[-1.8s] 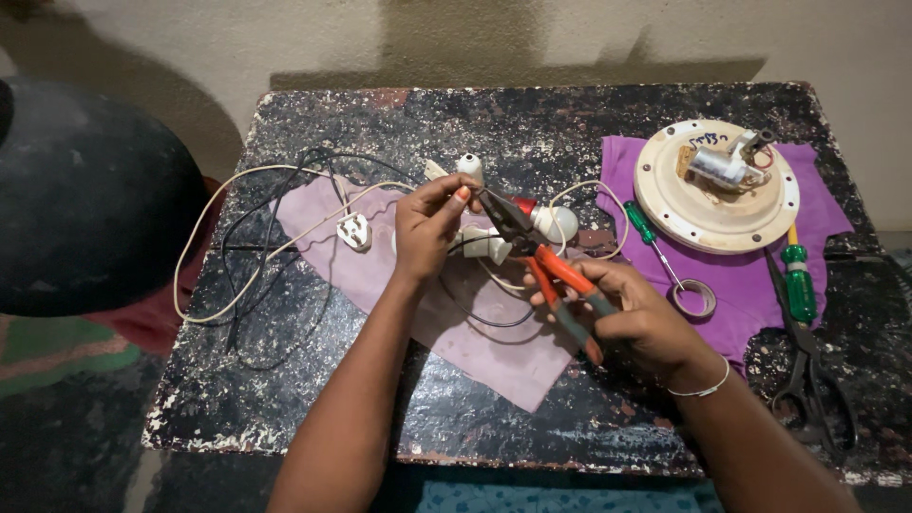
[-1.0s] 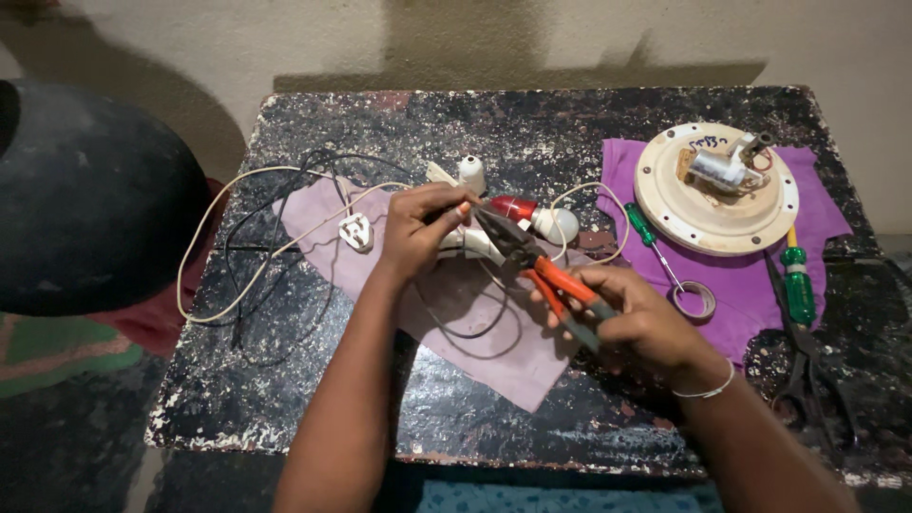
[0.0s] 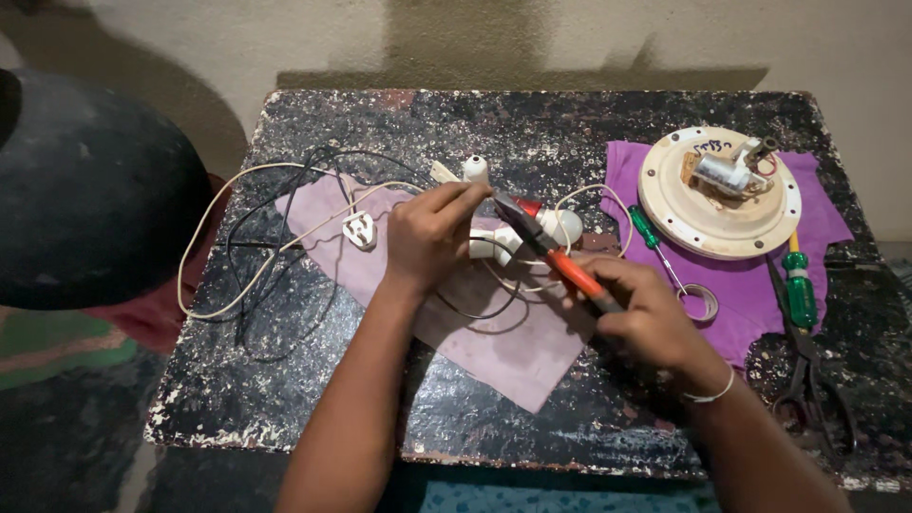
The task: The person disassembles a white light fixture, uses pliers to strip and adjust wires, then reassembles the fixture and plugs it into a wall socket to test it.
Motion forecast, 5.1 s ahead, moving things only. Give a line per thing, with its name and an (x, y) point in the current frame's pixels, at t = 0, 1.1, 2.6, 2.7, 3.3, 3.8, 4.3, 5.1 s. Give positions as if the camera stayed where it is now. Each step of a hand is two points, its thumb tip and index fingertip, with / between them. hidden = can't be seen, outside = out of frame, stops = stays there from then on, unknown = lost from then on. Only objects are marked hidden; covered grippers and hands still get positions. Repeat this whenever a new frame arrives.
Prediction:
orange-handled pliers: (550, 251) (542, 261) (552, 262) (551, 256) (526, 221) (561, 227) (562, 232) (551, 262)
black wire: (477, 239) (465, 242) (455, 297) (459, 299) (450, 244) (488, 236) (460, 246) (448, 250)
left hand: (470, 207)/(486, 190) (473, 193)/(480, 182) (495, 217)/(501, 201) (491, 212)/(497, 200) (461, 188)/(467, 179) (490, 210)/(497, 187) (465, 205)/(478, 187) (461, 208)/(473, 192)
right hand: (605, 331)/(566, 279) (621, 330)/(528, 264) (608, 296)/(558, 276) (603, 284)/(569, 265) (577, 284)/(571, 222) (624, 275)/(616, 214) (625, 275)/(601, 222) (592, 304)/(567, 269)

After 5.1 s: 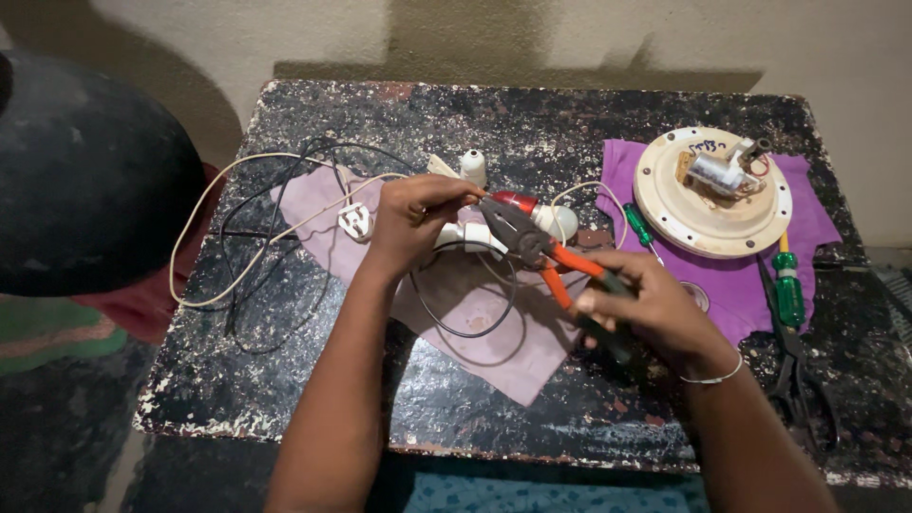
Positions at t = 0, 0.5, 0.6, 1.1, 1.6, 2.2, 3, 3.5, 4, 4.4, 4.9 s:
orange-handled pliers: (550, 262) (540, 270) (537, 270) (543, 284) (567, 228) (561, 241) (579, 221) (572, 221) (599, 209) (552, 243) (547, 242)
black wire: (449, 247) (455, 242) (454, 241) (454, 232) (464, 221) (460, 229) (478, 245) (456, 250) (478, 233) stops
left hand: (463, 206)/(476, 190) (466, 194)/(472, 184) (466, 195)/(472, 184) (445, 168)/(456, 163) (454, 178)/(460, 172) (459, 176)/(466, 173) (477, 215)/(491, 167) (435, 249)/(441, 217) (471, 199)/(486, 187) (472, 193)/(479, 175) (477, 199)/(483, 181)
right hand: (590, 305)/(565, 270) (580, 331)/(534, 283) (577, 333)/(532, 288) (612, 294)/(548, 315) (587, 307)/(568, 264) (620, 319)/(545, 245) (632, 302)/(572, 240) (629, 301)/(566, 233) (645, 299)/(592, 227) (609, 317)/(545, 266) (600, 325)/(542, 273)

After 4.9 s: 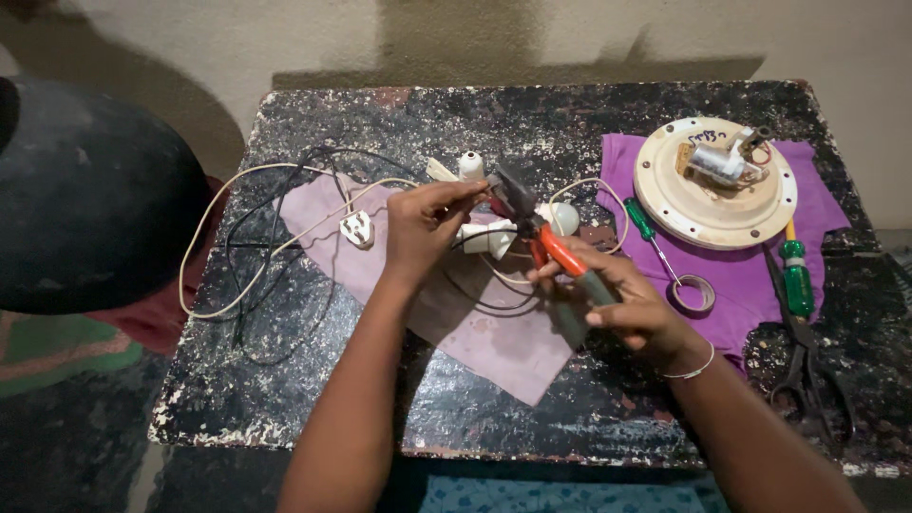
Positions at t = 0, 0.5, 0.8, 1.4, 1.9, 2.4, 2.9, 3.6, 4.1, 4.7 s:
orange-handled pliers: (544, 239) (542, 241) (543, 245) (539, 246) (544, 244) (538, 248) (537, 247) (556, 243) (786, 147) (828, 237)
black wire: (473, 235) (474, 231) (472, 231) (471, 229) (484, 231) (484, 227) (484, 231) (499, 234) (524, 244) (532, 256)
left hand: (474, 199)/(479, 181) (473, 192)/(476, 179) (474, 192)/(475, 180) (475, 190)/(474, 177) (482, 191)/(480, 186) (483, 193)/(483, 188) (487, 197)/(487, 192) (474, 199)/(479, 188) (490, 213)/(487, 208) (495, 215)/(497, 206)
right hand: (600, 321)/(541, 270) (603, 329)/(539, 278) (598, 326)/(540, 280) (579, 321)/(536, 281) (570, 310)/(550, 285) (562, 318)/(545, 292) (566, 320)/(528, 272) (581, 314)/(562, 283) (752, 228)/(769, 195) (831, 277)/(852, 270)

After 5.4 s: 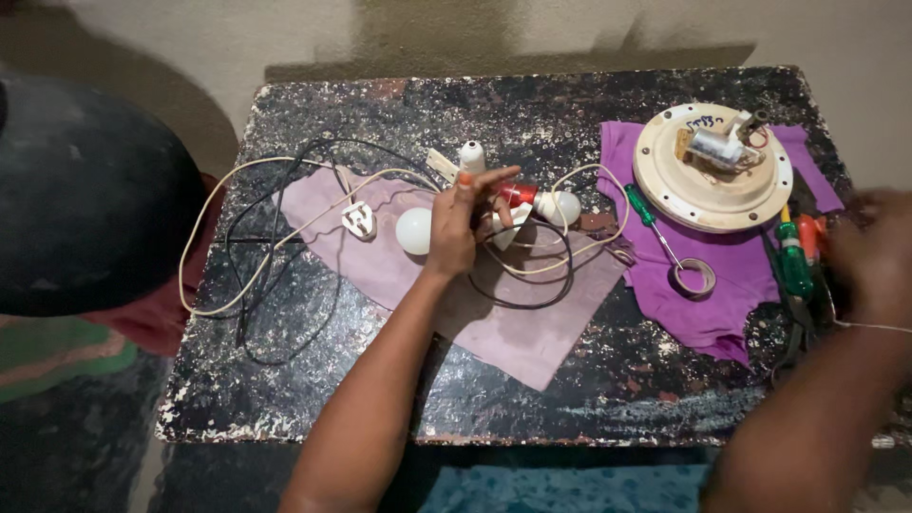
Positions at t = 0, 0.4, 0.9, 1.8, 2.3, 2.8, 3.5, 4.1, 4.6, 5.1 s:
white lamp holder with white bulb: (477, 228) (477, 228) (477, 228) (477, 228) (477, 228) (491, 226) (490, 230) (471, 201) (475, 208) (491, 218)
black wire: (534, 221) (535, 223) (527, 216) (527, 223) (517, 221) (514, 215) (634, 162) (663, 152) (657, 161) (637, 161)
left hand: (461, 176)/(512, 172) (453, 181)/(503, 171) (459, 184)/(482, 156) (512, 206)/(512, 156) (509, 204)/(508, 179) (507, 200)/(509, 195) (486, 260)/(490, 216) (512, 218)/(483, 174) (515, 224)/(497, 198) (520, 241)/(510, 205)
right hand: (830, 230)/(834, 204) (697, 423)/(659, 389) (699, 422)/(672, 394) (502, 248)/(519, 217) (515, 242)/(518, 215) (529, 229)/(530, 209) (678, 161)/(676, 153) (657, 231)/(649, 219) (601, 218)/(603, 201) (530, 271)/(526, 249)

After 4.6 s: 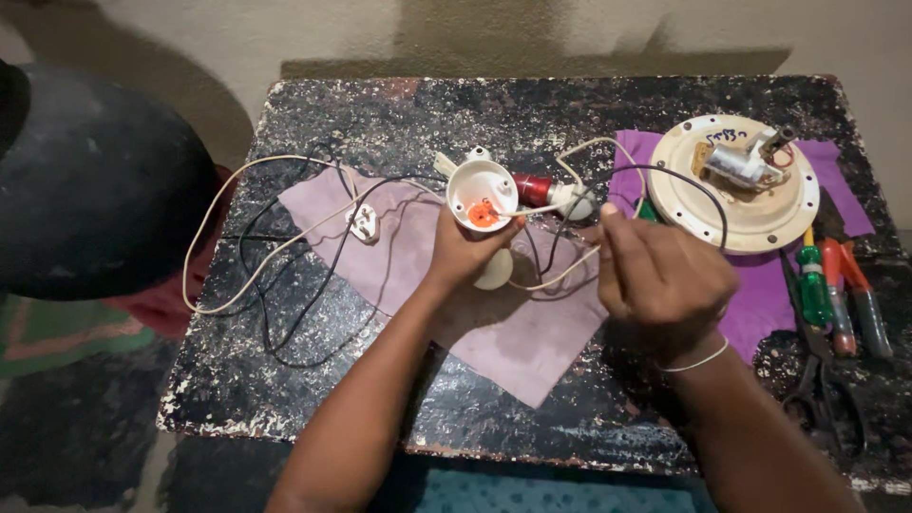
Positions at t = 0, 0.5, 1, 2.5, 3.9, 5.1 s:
white lamp holder with white bulb: (483, 208) (498, 218) (501, 220) (515, 232) (505, 234) (496, 228)
black wire: (670, 171) (648, 169) (647, 168) (658, 173) (625, 205) (620, 193)
left hand: (521, 227)/(504, 199) (525, 245)/(516, 207) (529, 246)/(520, 204) (535, 256)/(533, 210) (539, 239)/(506, 198) (525, 231)/(507, 197)
right hand: (608, 227)/(611, 210) (532, 278)/(529, 255) (533, 279)/(526, 253) (556, 307)/(522, 255) (539, 270)/(528, 259) (538, 273)/(536, 257)

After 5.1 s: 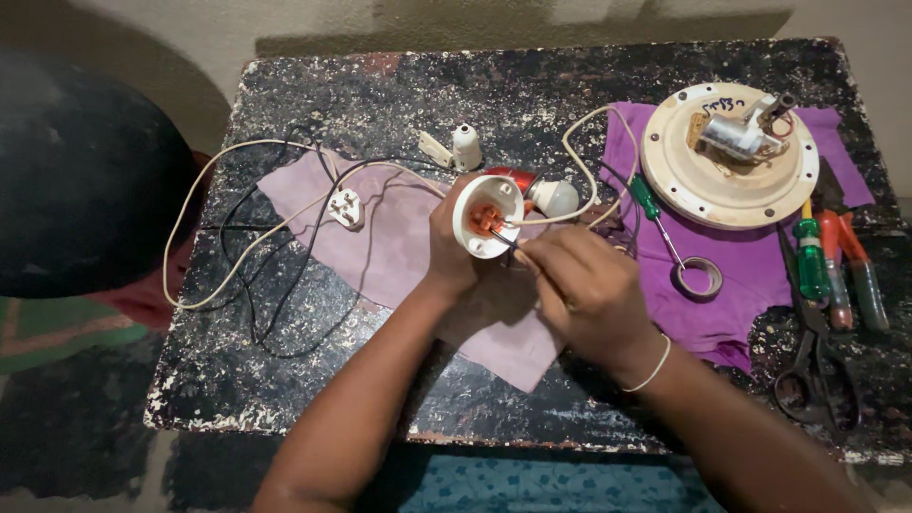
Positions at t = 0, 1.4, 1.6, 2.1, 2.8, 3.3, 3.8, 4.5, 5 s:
white lamp holder with white bulb: (487, 217) (505, 234) (518, 243) (521, 246) (509, 240) (512, 244) (471, 181) (411, 151) (442, 175)
black wire: (616, 177) (609, 184) (563, 205) (636, 229) (638, 230) (636, 216) (469, 46) stops
left hand: (518, 218)/(498, 183) (533, 245)/(529, 211) (541, 265)/(542, 220) (539, 273)/(544, 224) (539, 267)/(537, 224) (530, 267)/(535, 228) (494, 215)/(493, 184) (377, 143)/(416, 125) (434, 168)/(476, 165)
right hand: (531, 263)/(528, 247) (530, 270)/(519, 238) (531, 270)/(533, 245) (537, 274)/(533, 254) (521, 270)/(519, 247) (520, 269)/(509, 247) (582, 226)/(594, 194) (571, 236)/(582, 215) (477, 264)/(474, 236)

